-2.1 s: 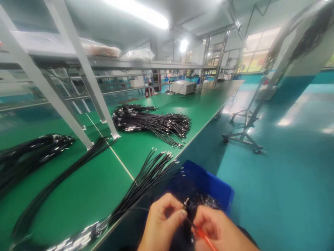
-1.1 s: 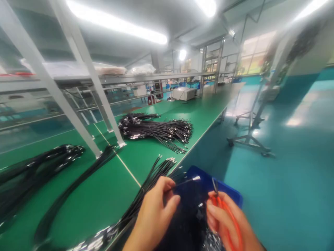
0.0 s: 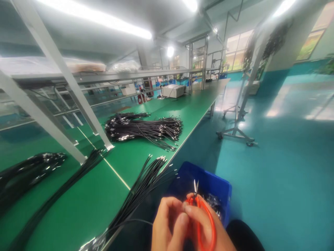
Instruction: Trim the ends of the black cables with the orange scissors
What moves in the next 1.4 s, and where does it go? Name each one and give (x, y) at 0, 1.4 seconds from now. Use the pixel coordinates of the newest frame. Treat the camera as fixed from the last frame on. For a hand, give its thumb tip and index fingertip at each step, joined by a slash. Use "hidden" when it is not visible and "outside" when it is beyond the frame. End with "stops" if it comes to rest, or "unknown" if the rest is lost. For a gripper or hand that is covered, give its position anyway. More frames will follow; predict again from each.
black cable: (137, 220) (129, 219)
left hand: (186, 210)/(185, 211) (180, 213)/(182, 218)

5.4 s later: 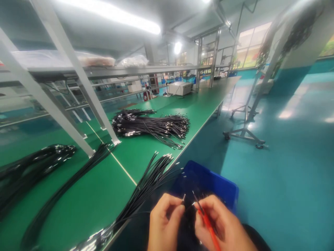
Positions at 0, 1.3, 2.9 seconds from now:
right hand: (190, 229)/(193, 215) (190, 228)/(193, 219) (192, 232)/(190, 226)

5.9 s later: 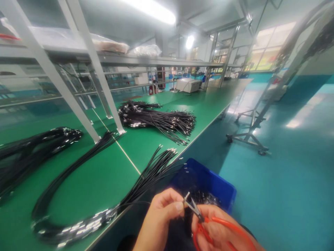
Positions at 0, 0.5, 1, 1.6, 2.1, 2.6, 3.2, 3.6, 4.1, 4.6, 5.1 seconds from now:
orange scissors: hidden hidden (201, 234) (225, 200) (236, 195) (182, 224) (223, 203) (221, 202) (210, 202) (209, 201) (206, 196)
black cable: (139, 202) (139, 202) (139, 201) (169, 199) (169, 199) hidden hidden hidden hidden hidden hidden
black cable: hidden hidden hidden hidden (144, 180) (168, 173) (144, 202) (145, 202) (144, 202) (139, 203) (135, 204)
left hand: (184, 203)/(183, 208) (187, 204)/(183, 210) (187, 203)/(182, 208) (149, 186)/(152, 188) (138, 181)/(138, 188) (166, 183)/(166, 175) (200, 204)/(192, 208) (196, 203)/(191, 209) (197, 202)/(192, 202) (190, 192)/(186, 203) (182, 189)/(188, 185)

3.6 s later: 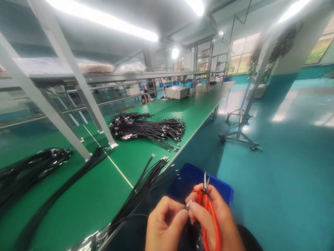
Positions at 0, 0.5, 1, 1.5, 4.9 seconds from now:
orange scissors: (207, 204) (199, 206) (196, 205) (194, 201) (184, 221)
black cable: (136, 215) (135, 216) (128, 217) (125, 219) (130, 215)
left hand: (187, 209)/(183, 216) (185, 207)/(183, 208) (177, 198)/(175, 210) (171, 197)/(177, 191) (171, 201)/(175, 206)
right hand: (188, 197)/(195, 190) (184, 201)/(187, 193) (186, 207)/(186, 194) (184, 197)/(184, 188) (170, 227)/(177, 222)

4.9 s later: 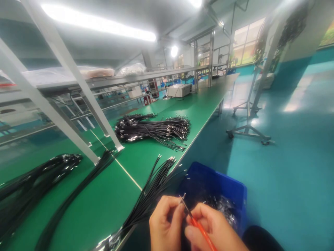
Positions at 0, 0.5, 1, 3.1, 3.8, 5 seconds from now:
orange scissors: (196, 224) (203, 214) (209, 204) hidden (224, 208) (218, 199)
black cable: (141, 218) (143, 217) (154, 206) (143, 212) (148, 209) hidden
left hand: (181, 202)/(186, 208) (183, 202)/(188, 205) (189, 207)/(195, 215) (186, 208)/(185, 214) (186, 205)/(191, 210) (176, 192)/(178, 184)

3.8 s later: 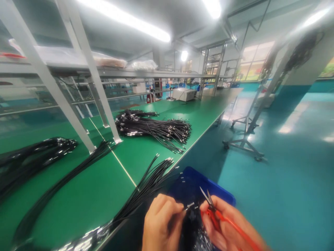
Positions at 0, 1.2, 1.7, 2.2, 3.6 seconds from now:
orange scissors: (217, 215) (212, 205) (218, 208) (215, 204) (198, 211)
black cable: hidden (175, 192) (141, 214) (137, 217) (133, 213)
left hand: (179, 207)/(183, 213) (171, 193)/(173, 185) (193, 213)/(195, 219) (194, 217)/(192, 221) (174, 202)/(177, 197)
right hand: (219, 220)/(204, 208) (197, 197)/(201, 190) (203, 205)/(209, 193) (200, 200)/(201, 193) (189, 200)/(189, 194)

